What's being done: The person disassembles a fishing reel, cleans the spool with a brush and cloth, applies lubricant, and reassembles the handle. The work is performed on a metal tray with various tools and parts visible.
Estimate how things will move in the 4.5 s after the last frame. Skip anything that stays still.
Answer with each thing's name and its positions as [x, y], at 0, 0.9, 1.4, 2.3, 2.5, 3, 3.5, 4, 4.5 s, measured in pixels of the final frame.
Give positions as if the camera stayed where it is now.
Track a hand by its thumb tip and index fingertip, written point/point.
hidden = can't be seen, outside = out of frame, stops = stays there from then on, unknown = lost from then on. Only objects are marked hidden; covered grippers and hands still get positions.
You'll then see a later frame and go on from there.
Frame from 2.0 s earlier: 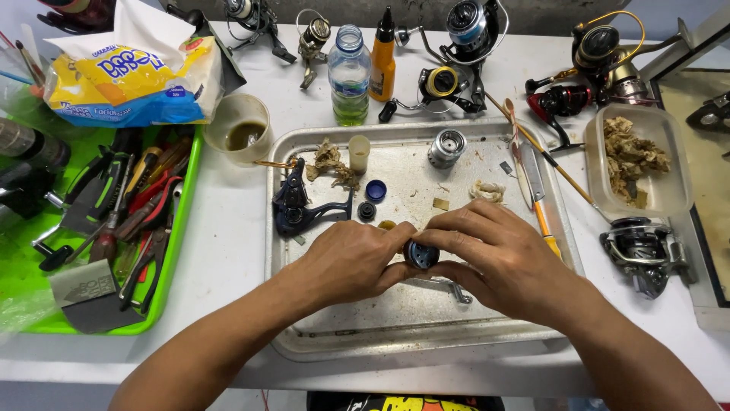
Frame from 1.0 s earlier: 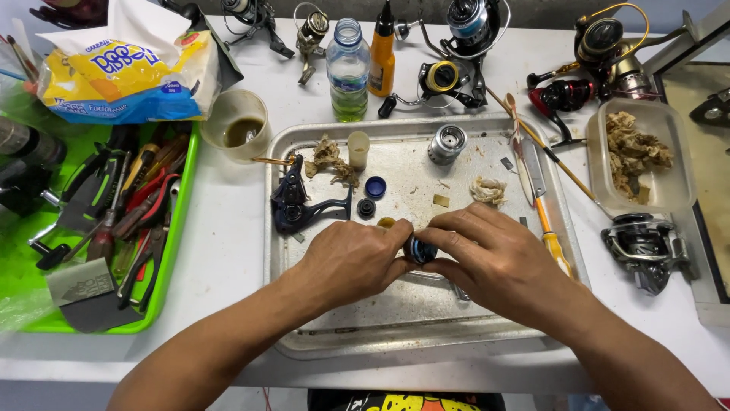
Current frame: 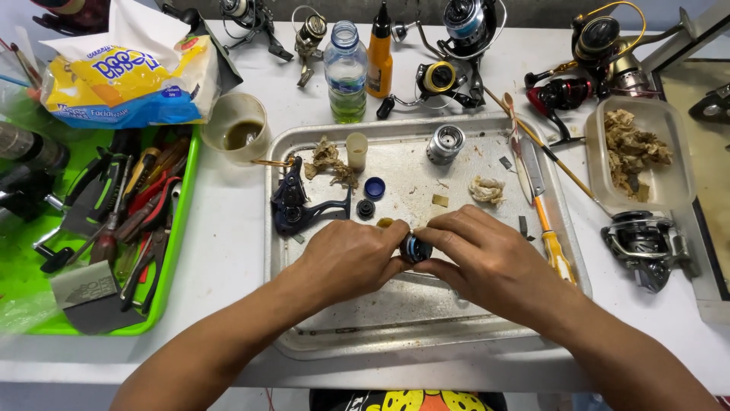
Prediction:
right hand: [414, 266]/[417, 231] [412, 269]/[445, 236] [406, 272]/[433, 223] [410, 262]/[440, 233] [428, 245]/[415, 225] [423, 253]/[416, 231] stops

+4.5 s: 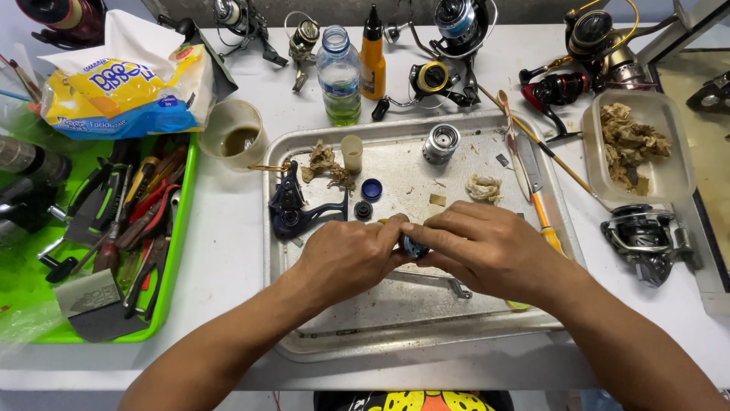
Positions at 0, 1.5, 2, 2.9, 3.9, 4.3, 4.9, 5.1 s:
reel handle with blue knob and orange arm: [413, 244] [339, 161] [325, 163] [304, 212] [352, 216] [352, 211] [343, 208] [343, 206]
yellow screwdriver with orange shaft: [551, 239] [551, 239] [551, 239] [571, 230] [414, 215] [411, 206] stops
left hand: [405, 255]/[400, 225] [356, 180]/[358, 155] [345, 180]/[348, 152] [348, 211]/[338, 198] [404, 203]/[405, 195] [402, 191]/[407, 184] [386, 185]/[389, 177] [384, 185]/[387, 178]
right hand: [419, 256]/[409, 230] [506, 172]/[499, 155] [545, 186]/[534, 170] [564, 205]/[582, 224] [418, 214]/[408, 223] [410, 204]/[398, 217] [412, 202]/[408, 216] [415, 203]/[401, 209]

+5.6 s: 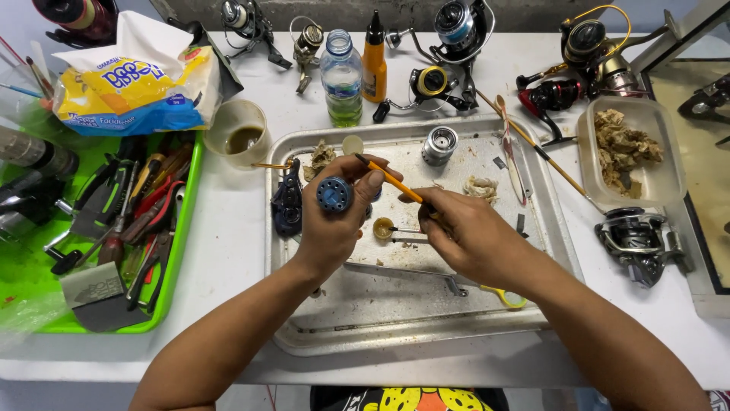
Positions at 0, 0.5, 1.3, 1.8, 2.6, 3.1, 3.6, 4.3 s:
reel handle with blue knob and orange arm: [334, 195] [367, 218] [343, 199] [332, 204] [365, 225] [316, 180] [333, 194] [443, 223]
yellow screwdriver with orange shaft: [429, 209] [487, 203] [467, 206] [435, 228] [434, 232] [564, 197] [545, 234] [505, 213]
left hand: [377, 173]/[381, 163] [415, 215]/[417, 203] [400, 193]/[402, 183] [386, 186]/[389, 176] [416, 216]/[420, 206] [370, 191]/[351, 148] [359, 213]/[355, 194] [449, 253]/[465, 211]
right hand: [428, 226]/[406, 200] [458, 211]/[452, 190] [459, 227]/[447, 206] [428, 245]/[409, 195] [422, 242]/[412, 194] [545, 173]/[554, 175] [529, 225]/[558, 216] [434, 247]/[419, 248]

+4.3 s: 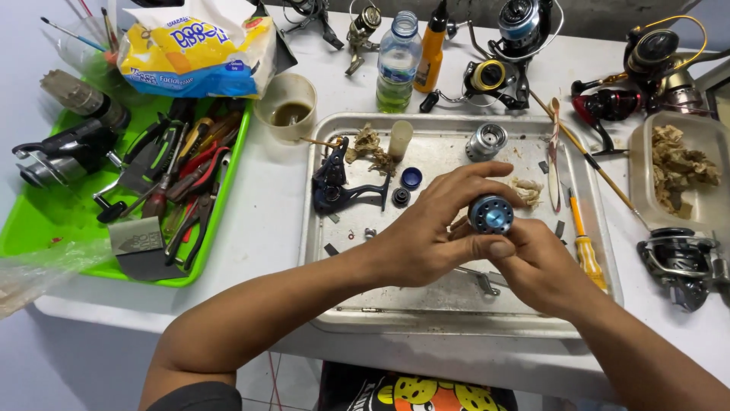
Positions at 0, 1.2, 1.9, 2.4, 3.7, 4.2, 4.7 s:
reel handle with blue knob and orange arm: [492, 216] [530, 189] [494, 183] [475, 183] [421, 177] [436, 192] [425, 182]
dark-handled flat screwdriver: [182, 186] [182, 186] [182, 186] [276, 159] [543, 220] [520, 220] [518, 217]
folded gray sandpaper sheet: [145, 248] [109, 228] [97, 195] stops
left hand: [503, 243]/[521, 204] [87, 211]/[82, 202] [171, 201]/[171, 177] [276, 196]/[270, 157] [438, 203]/[443, 165] [451, 211]/[451, 183] [447, 209]/[441, 183]
right hand: [478, 239]/[456, 240] [527, 205]/[502, 236] [496, 203]/[474, 225] [469, 207]/[447, 229] [521, 239]/[521, 203] [516, 238]/[501, 218] [517, 229]/[502, 212]

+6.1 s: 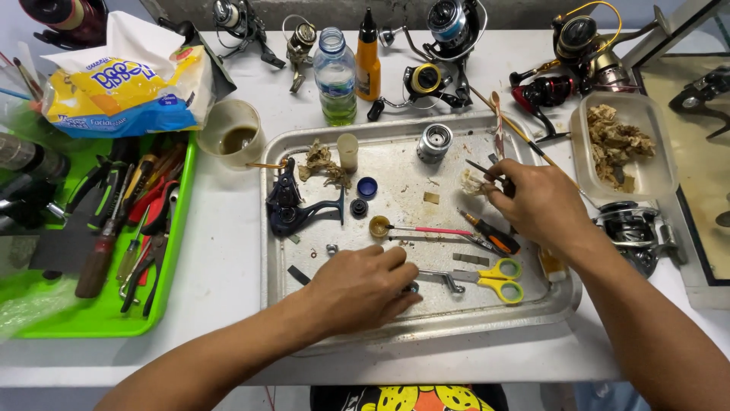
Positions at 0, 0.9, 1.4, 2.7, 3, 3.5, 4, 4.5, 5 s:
reel handle with blue knob and orange arm: [408, 288] [404, 285] [404, 285] [404, 285] [404, 285] [404, 285] [409, 290] [419, 238] [365, 194]
dark-handled flat screwdriver: [501, 183] [450, 229] [462, 210] [462, 230] [474, 215] [497, 167] [483, 207] [467, 241] [462, 214]
crumpled stained white tissue: [474, 183] [407, 232] [389, 199] [404, 221] [411, 211] [436, 183] [463, 154] stops
left hand: [420, 298]/[406, 277] [408, 223]/[407, 218] [387, 198]/[384, 181] [400, 213]/[409, 207] [397, 208]/[401, 185] [371, 287]/[363, 262] [378, 280]/[371, 283] [387, 264]/[394, 260] [349, 212]/[387, 185]
right hand: [486, 190]/[490, 183] [442, 225]/[431, 218] [460, 208]/[448, 209] [446, 225]/[427, 233] [450, 233]/[442, 198] [479, 178]/[477, 146] [460, 224]/[461, 202] [451, 244]/[451, 224] [463, 224]/[464, 212]

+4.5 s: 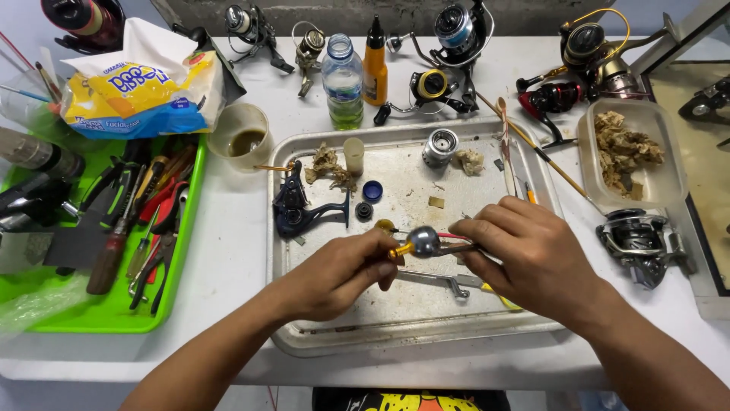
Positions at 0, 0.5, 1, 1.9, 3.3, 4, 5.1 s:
reel handle with blue knob and orange arm: [422, 242] [369, 198] [371, 229] [381, 237] [378, 243] [379, 247] [390, 232]
dark-handled flat screwdriver: [470, 247] [465, 220] [443, 241] [462, 250] [437, 258] [434, 262] [385, 308]
left hand: [390, 268]/[397, 264] [354, 216]/[391, 190] [360, 239]/[397, 229] [380, 251]/[401, 233] [390, 270]/[396, 236] [390, 277]/[396, 238] [374, 245]/[382, 220]
right hand: [454, 249]/[454, 229] [466, 229]/[467, 217] [454, 249]/[443, 237] [457, 251]/[432, 241] [456, 265]/[424, 249] [452, 274]/[424, 252] [399, 312]/[397, 308]

